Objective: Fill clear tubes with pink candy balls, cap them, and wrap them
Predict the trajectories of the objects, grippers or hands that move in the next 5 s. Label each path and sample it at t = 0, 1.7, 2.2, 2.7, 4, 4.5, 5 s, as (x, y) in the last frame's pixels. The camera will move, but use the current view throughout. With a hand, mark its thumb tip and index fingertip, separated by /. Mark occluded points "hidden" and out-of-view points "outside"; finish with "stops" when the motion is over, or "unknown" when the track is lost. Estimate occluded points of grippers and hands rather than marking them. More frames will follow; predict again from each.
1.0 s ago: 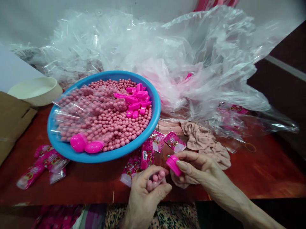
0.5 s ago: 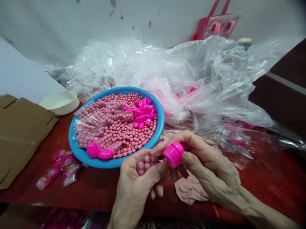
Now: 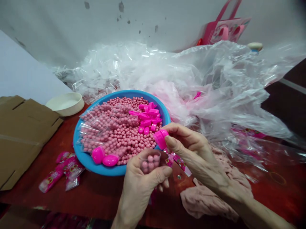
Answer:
clear tube of pink candy balls: (150, 165) (164, 187) (167, 191) (164, 187) hidden (172, 193) (169, 192)
bright pink plastic cap: (161, 139) hidden (174, 183) (172, 178) hidden hidden (174, 180)
left hand: (170, 164)/(165, 158) (181, 190)/(177, 193) (179, 188)/(178, 197) (183, 187)/(179, 191) unknown

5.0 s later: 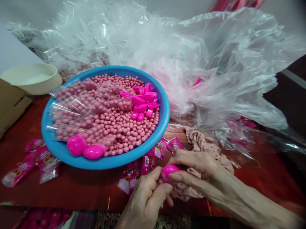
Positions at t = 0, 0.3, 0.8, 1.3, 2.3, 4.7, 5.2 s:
clear tube of pink candy balls: (163, 182) (164, 182) (161, 175) (159, 177) (162, 175) (160, 187) (161, 191)
bright pink plastic cap: (170, 172) (181, 178) (182, 173) (177, 177) (178, 172) hidden (172, 183)
left hand: (169, 183)/(173, 172) (167, 186)/(171, 176) (167, 180)/(170, 169) (171, 182)/(170, 171) (171, 180)/(174, 172) (165, 191)/(168, 190) (169, 187)/(172, 197)
right hand: (175, 173)/(174, 179) (184, 173)/(173, 184) (180, 164)/(167, 163) (176, 187)/(167, 172) (177, 174)/(180, 179) unknown

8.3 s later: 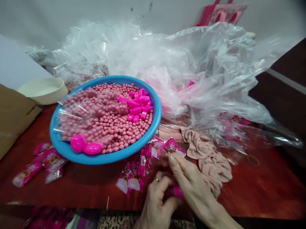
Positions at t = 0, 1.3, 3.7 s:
bright pink plastic cap: (177, 191) hidden (168, 179)
left hand: (180, 194)/(184, 185) (172, 187)/(175, 176) (169, 181)/(174, 179)
right hand: (173, 164)/(166, 162) (160, 176)/(156, 171) unknown

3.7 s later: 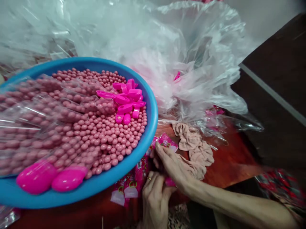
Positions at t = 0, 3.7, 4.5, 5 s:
bright pink plastic cap: (170, 182) (42, 172) stops
clear tube of pink candy balls: hidden (90, 101) (158, 186) (151, 183)
bright pink plastic cap: hidden (117, 88) (174, 181) (168, 185)

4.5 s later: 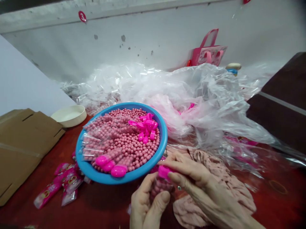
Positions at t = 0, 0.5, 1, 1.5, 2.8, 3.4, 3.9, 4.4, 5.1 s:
clear tube of pink candy balls: (161, 186) (160, 192) (162, 195) (175, 212) (169, 217) hidden hidden hidden (172, 216)
bright pink plastic cap: (165, 172) (164, 180) (168, 185) (170, 191) (178, 215) (171, 221) (179, 223) (180, 218) (183, 211)
left hand: (166, 187)/(165, 175) (166, 194)/(159, 179) (170, 192)/(171, 181) (172, 194)/(174, 192) (174, 213)/(180, 202) (166, 222)/(169, 200) (173, 214)/(179, 204) outside/(184, 213) (182, 217)/(182, 212)
right hand: (171, 173)/(159, 170) (174, 186)/(160, 172) (178, 194)/(169, 171) (165, 217)/(170, 184) unknown

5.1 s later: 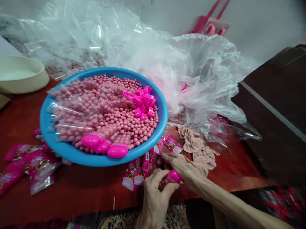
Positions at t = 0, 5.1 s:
clear tube of pink candy balls: (165, 181) (144, 136)
bright pink plastic cap: (175, 176) (132, 141)
right hand: (160, 151)/(160, 165) (149, 113)/(147, 112)

